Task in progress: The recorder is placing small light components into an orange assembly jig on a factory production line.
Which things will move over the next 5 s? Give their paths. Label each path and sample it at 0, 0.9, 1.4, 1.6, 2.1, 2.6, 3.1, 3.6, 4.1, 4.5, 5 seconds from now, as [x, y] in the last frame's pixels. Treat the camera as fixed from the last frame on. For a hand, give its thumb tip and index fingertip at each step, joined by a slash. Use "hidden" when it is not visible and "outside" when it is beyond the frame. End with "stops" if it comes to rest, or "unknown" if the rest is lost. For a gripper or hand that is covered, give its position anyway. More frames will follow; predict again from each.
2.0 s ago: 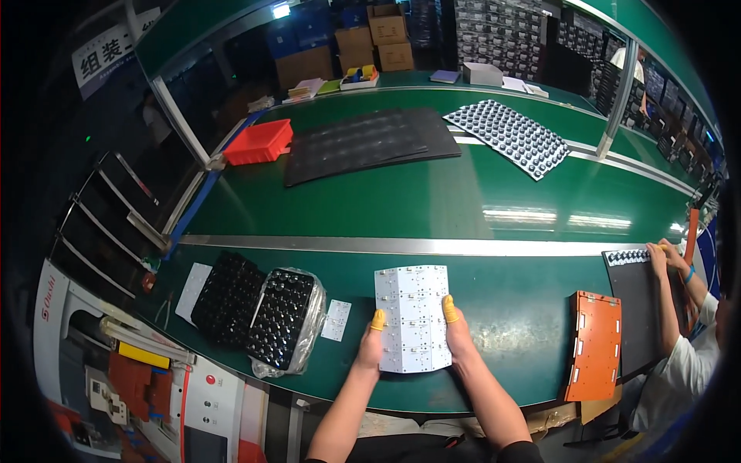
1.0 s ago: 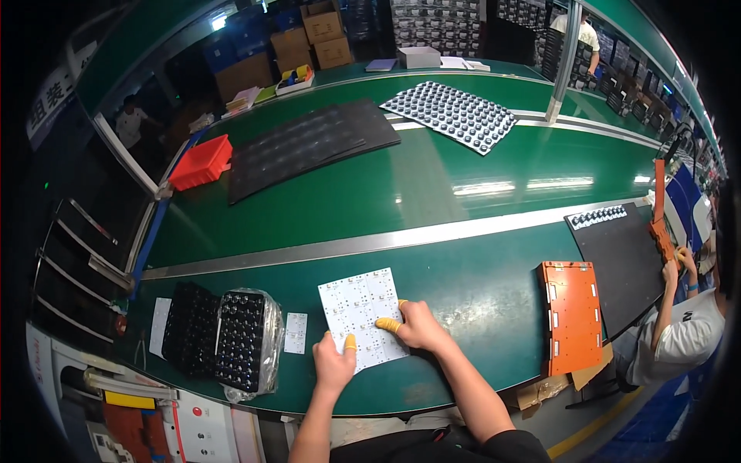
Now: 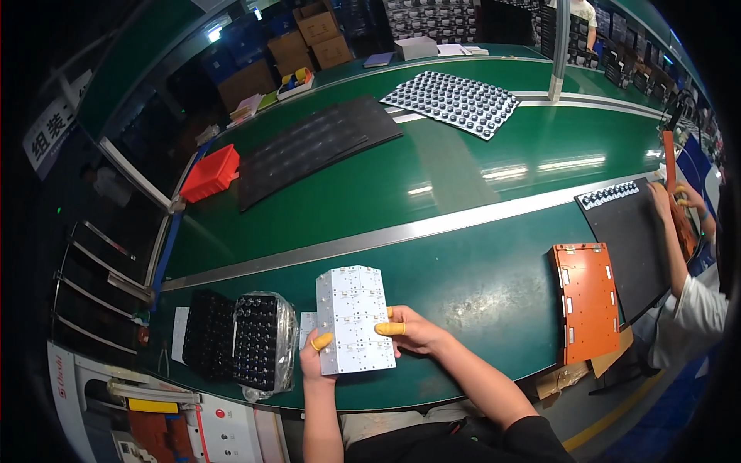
white circuit board panel: [354, 321] [369, 310] [372, 307] [375, 313] hidden hidden hidden hidden hidden hidden hidden
white circuit board strip: hidden hidden hidden hidden [359, 338] [391, 376] [407, 427] [362, 380] [359, 375] [346, 366] [354, 337]
left hand: [324, 334]/[337, 313] [355, 332]/[350, 324] [352, 333]/[356, 317] [360, 330]/[356, 325] [366, 357]/[366, 347] [358, 411]/[365, 399] [371, 447]/[372, 438] [351, 404]/[348, 401] [345, 406]/[344, 397] [333, 398]/[333, 388] [351, 366]/[354, 356]
right hand: [378, 325]/[366, 326] [389, 322]/[388, 316] [394, 320]/[388, 316] [398, 318]/[405, 316] [414, 292]/[422, 302] [420, 338]/[417, 349] [427, 397]/[421, 404] [387, 377]/[397, 376] [376, 353]/[384, 356] [348, 326]/[354, 332] [357, 301]/[351, 292]

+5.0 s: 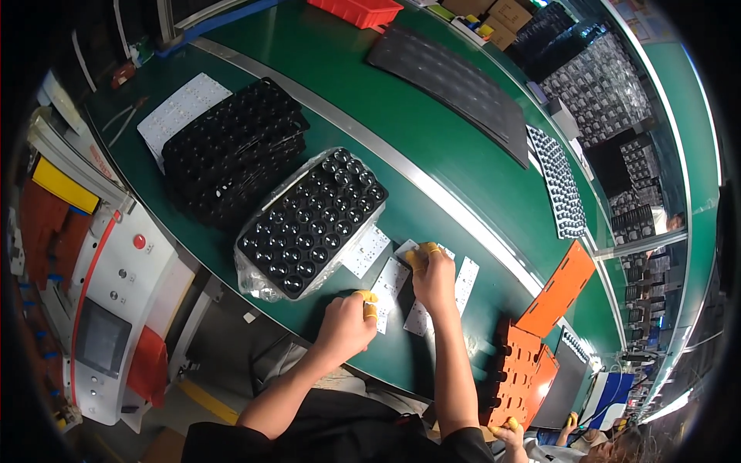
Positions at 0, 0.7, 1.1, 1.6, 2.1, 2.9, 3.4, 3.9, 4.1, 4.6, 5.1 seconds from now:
white circuit board strip: [421, 308] [421, 308] [422, 294] [398, 383] [413, 457] [441, 423] [433, 361] [414, 300] [415, 299] [409, 306] hidden
left hand: [370, 312]/[373, 302] [361, 304]/[357, 285] [370, 347]/[358, 340] [375, 412]/[378, 405] outside [391, 432]/[410, 431] [401, 379]/[409, 375] [403, 329]/[402, 326] [401, 330]/[399, 328] [390, 347]/[389, 327] [404, 354]/[404, 327]
right hand: [419, 257]/[421, 244] [386, 274]/[394, 258] [430, 278]/[440, 256] [425, 360]/[422, 345] [450, 421]/[431, 427] [471, 377]/[458, 376] [456, 319]/[450, 314] [440, 276]/[440, 265] [439, 275]/[439, 260] [427, 289]/[442, 271] [448, 257]/[451, 240]

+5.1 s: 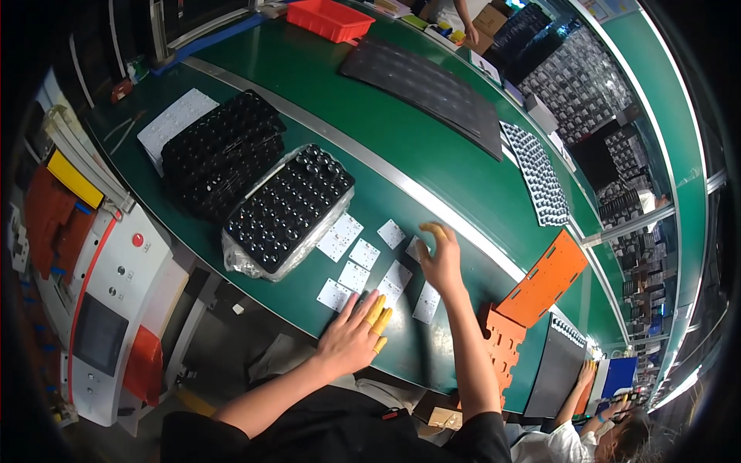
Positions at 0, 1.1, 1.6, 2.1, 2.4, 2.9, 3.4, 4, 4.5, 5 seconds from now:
white circuit board strip: [430, 296] [427, 310] [408, 365] [420, 431] [431, 365] [457, 417] [431, 338] [432, 297] [427, 304] [422, 308]
left hand: [386, 339]/[384, 312] [371, 347]/[368, 331] [369, 395]/[373, 391] [345, 413]/[355, 413] [355, 374]/[358, 372] [370, 398]/[377, 396] [376, 353]/[377, 348] [403, 334]/[406, 327] [391, 358]/[397, 344] [393, 362]/[389, 351]
right hand: [423, 244]/[424, 227] [432, 296]/[444, 273] [420, 341]/[431, 326] [445, 401]/[429, 404] [420, 350]/[425, 347] [468, 406]/[467, 397] [444, 349]/[454, 351] [442, 273]/[442, 264] [428, 296]/[439, 282] [429, 291]/[439, 279]

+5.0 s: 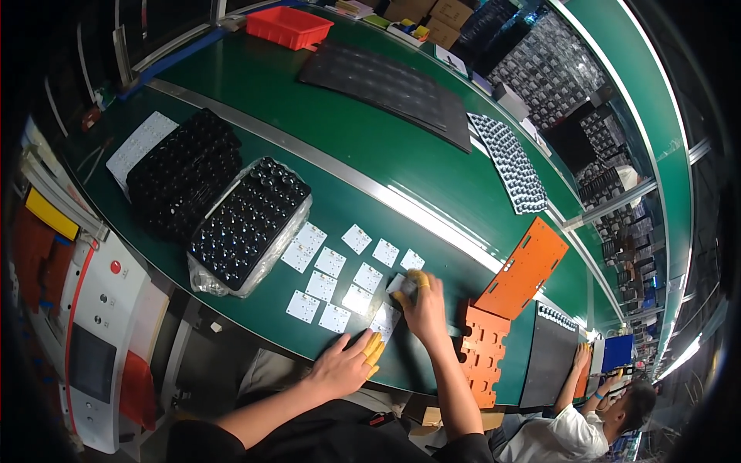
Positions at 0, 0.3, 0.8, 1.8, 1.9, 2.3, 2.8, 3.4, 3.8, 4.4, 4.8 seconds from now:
orange hinged assembly jig: [482, 353] [482, 353] [482, 353] [459, 343] [463, 346] [460, 344] [451, 342] stops
small white square circuit board: hidden hidden [378, 337] [376, 331] [376, 331] [376, 329] [335, 371] [275, 367] [320, 335] [382, 371] [388, 372]
small black lens: hidden hidden hidden hidden hidden hidden [270, 170] [291, 178] [356, 337] [380, 384] [387, 382]
right hand: [403, 293]/[411, 280] [390, 324]/[398, 310] [400, 313]/[407, 298] [472, 354]/[482, 354] [473, 353]/[483, 351] [472, 359]/[481, 355] [468, 352]/[480, 340] [294, 190]/[303, 171] [350, 349]/[360, 331] [374, 395]/[391, 386] [382, 392]/[399, 387]

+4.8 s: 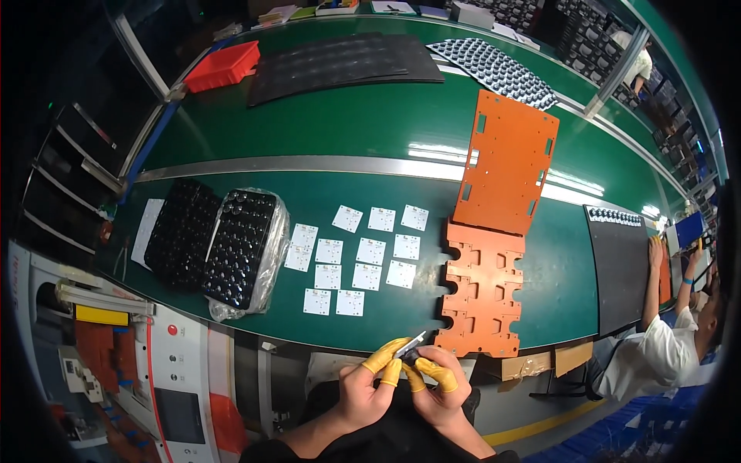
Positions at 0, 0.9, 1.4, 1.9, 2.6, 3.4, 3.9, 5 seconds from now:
small white square circuit board: [410, 344] [419, 362] [440, 339] [445, 321] [450, 320] stops
small white square circuit board: [401, 273] [401, 273] [401, 273] [401, 273] [400, 273] [328, 361] [335, 348] [403, 345]
small black lens: [411, 355] [413, 372] hidden hidden hidden hidden hidden hidden
small black lens: hidden hidden hidden hidden hidden [246, 205] [243, 203] [412, 357]
left hand: [393, 364]/[396, 341] [407, 376]/[410, 363] [427, 347]/[425, 335] [433, 328]/[429, 329] [411, 303]/[407, 281] [327, 370]/[326, 365] [337, 357]/[331, 348] [388, 359]/[391, 338]
right hand: [409, 366]/[421, 359] [415, 382]/[418, 370] [435, 368]/[444, 352] [428, 359]/[446, 335] [432, 343]/[443, 323] [254, 224]/[255, 216] [245, 218]/[251, 207] [407, 373]/[422, 358]

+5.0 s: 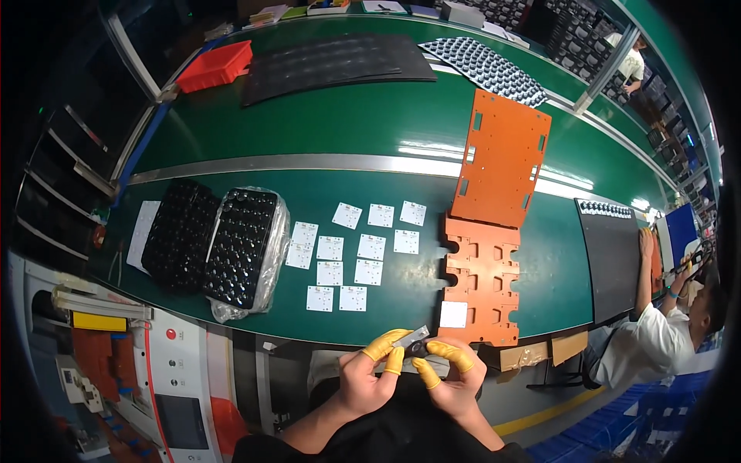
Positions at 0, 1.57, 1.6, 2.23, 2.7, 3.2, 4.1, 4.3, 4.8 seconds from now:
small white square circuit board: [410, 337] [518, 322] [515, 322] [502, 314] [509, 317] stops
small white square circuit board: [353, 297] [353, 297] [353, 297] [353, 331] [360, 327] [368, 324] [410, 326] [411, 327] [424, 330]
small black lens: hidden hidden hidden hidden hidden [262, 200] [418, 337] [416, 338] [427, 338]
left hand: [395, 351]/[397, 331] [368, 338]/[359, 307] [366, 341]/[357, 309] [344, 349]/[353, 339] [373, 326]/[367, 314] [372, 325]/[372, 309] [402, 337]/[411, 315] [400, 337]/[413, 315] [410, 354]/[425, 318]
right hand: [413, 365]/[428, 348] [520, 325]/[519, 326] [519, 324]/[517, 326] [514, 316]/[525, 302] [301, 293]/[291, 266] [257, 205]/[268, 192] [415, 350]/[427, 336] [414, 352]/[425, 336] [422, 349]/[432, 335]

